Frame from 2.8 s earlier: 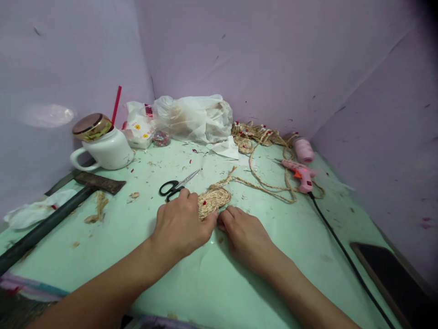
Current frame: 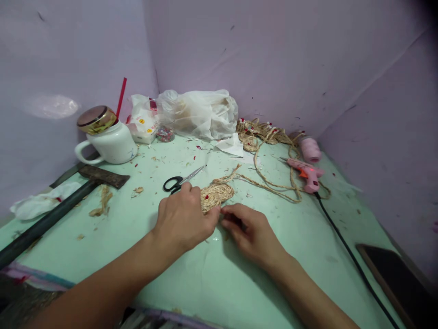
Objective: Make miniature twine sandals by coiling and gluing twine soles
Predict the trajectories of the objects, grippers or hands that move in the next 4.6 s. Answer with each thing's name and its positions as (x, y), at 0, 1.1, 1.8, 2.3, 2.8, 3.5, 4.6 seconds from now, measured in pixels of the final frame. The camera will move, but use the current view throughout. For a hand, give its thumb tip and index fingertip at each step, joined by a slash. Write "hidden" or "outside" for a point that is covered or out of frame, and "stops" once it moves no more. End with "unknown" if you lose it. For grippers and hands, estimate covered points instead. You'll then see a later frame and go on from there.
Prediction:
coiled twine sole with red mark: (214, 196) (215, 194) (212, 195) (213, 196) (222, 196) (282, 181) (243, 198)
left hand: (215, 204)/(199, 201) (215, 203)/(199, 199) (215, 204)/(200, 200) (216, 205)/(202, 199) (228, 210)/(214, 196) (293, 258)/(279, 218) (220, 229)/(216, 207)
right hand: (228, 221)/(222, 222) (239, 224)/(240, 232) (228, 227)/(219, 222) (248, 212)/(247, 226) (247, 208)/(237, 212) (302, 187)/(295, 194) (280, 191)/(266, 204)

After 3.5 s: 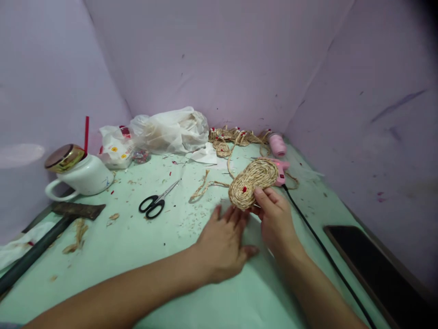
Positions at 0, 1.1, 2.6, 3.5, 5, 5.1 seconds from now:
coiled twine sole with red mark: (253, 181) (225, 198) (214, 218) (218, 221) stops
long braided twine rope: (220, 185) (220, 185) (246, 185) (245, 189) stops
left hand: (259, 255)/(249, 218) (190, 240)/(189, 220) (199, 177)/(196, 182) (204, 197)/(203, 193) unknown
right hand: (253, 188)/(251, 194) (233, 195)/(227, 208) (227, 209)/(219, 207) (232, 212)/(231, 224) unknown

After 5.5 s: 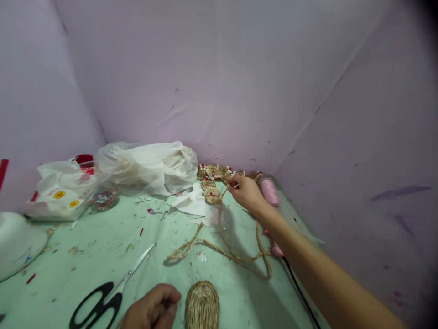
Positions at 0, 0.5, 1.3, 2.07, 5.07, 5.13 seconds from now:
miniature twine sandal with beaded straps: (211, 191) (212, 177) outside outside (218, 192) (218, 192)
long braided twine rope: (238, 260) (238, 260) (246, 274) (243, 262) (246, 266) (246, 266)
right hand: (228, 189)/(226, 186) (221, 179)/(220, 188) outside outside (256, 283)/(251, 278) (248, 284)/(242, 280)

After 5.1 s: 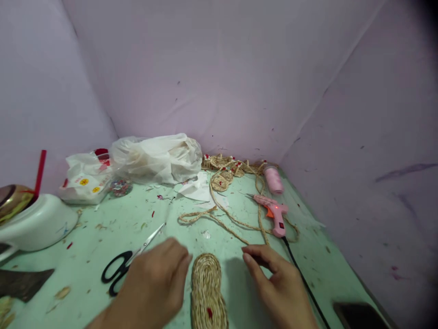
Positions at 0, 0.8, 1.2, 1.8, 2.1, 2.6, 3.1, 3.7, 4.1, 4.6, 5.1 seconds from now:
long braided twine rope: (244, 241) (270, 266) (269, 277) (269, 276) (274, 280) (273, 281) (277, 282) stops
left hand: (189, 253)/(187, 266) (230, 273)/(225, 285) (217, 302)/(213, 280) (213, 311)/(223, 328) (213, 315)/outside outside (208, 290)/(214, 283) (218, 312)/(217, 302) (212, 314)/(223, 296) (208, 324)/outside (215, 322)/(212, 316)
right hand: (246, 254)/(241, 253) (239, 269)/(225, 264) (219, 301)/(219, 311) (213, 317)/(211, 319) (215, 323)/outside (218, 320)/outside (215, 327)/(218, 321) (219, 327)/(220, 320) (220, 323)/(221, 324) outside (214, 324)/(209, 328)

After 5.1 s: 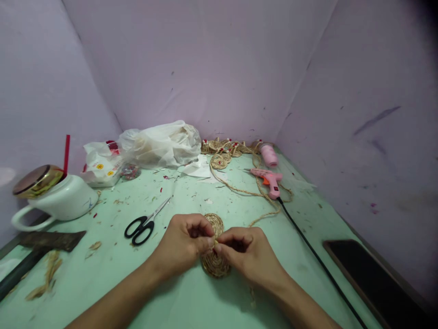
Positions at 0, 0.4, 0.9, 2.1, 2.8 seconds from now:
long braided twine rope: (267, 215) (265, 215) (267, 212) (256, 215) (258, 215)
black-handled scissors: (148, 220) (148, 220) (150, 219) (215, 251) (204, 249)
left hand: (216, 243)/(214, 241) (210, 241)/(214, 245) (141, 230)/(146, 227) (207, 276)/(214, 267) (210, 271)/(211, 271)
right hand: (216, 246)/(212, 251) (217, 245)/(215, 250) (231, 218)/(231, 222) (219, 233)/(218, 236) (212, 229)/(212, 238)

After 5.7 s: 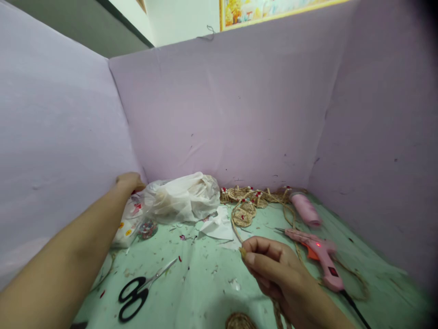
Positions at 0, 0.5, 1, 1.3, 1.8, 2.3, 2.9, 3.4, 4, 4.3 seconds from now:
red yarn ball: (134, 192) (192, 309) outside outside outside stops
short braided twine piece: (268, 294) (278, 301) outside outside outside outside outside outside outside outside
left hand: (153, 177)/(150, 175) (180, 327)/(206, 293) unknown
right hand: (243, 256)/(246, 263) (279, 305)/(284, 315) outside outside outside outside outside outside outside outside

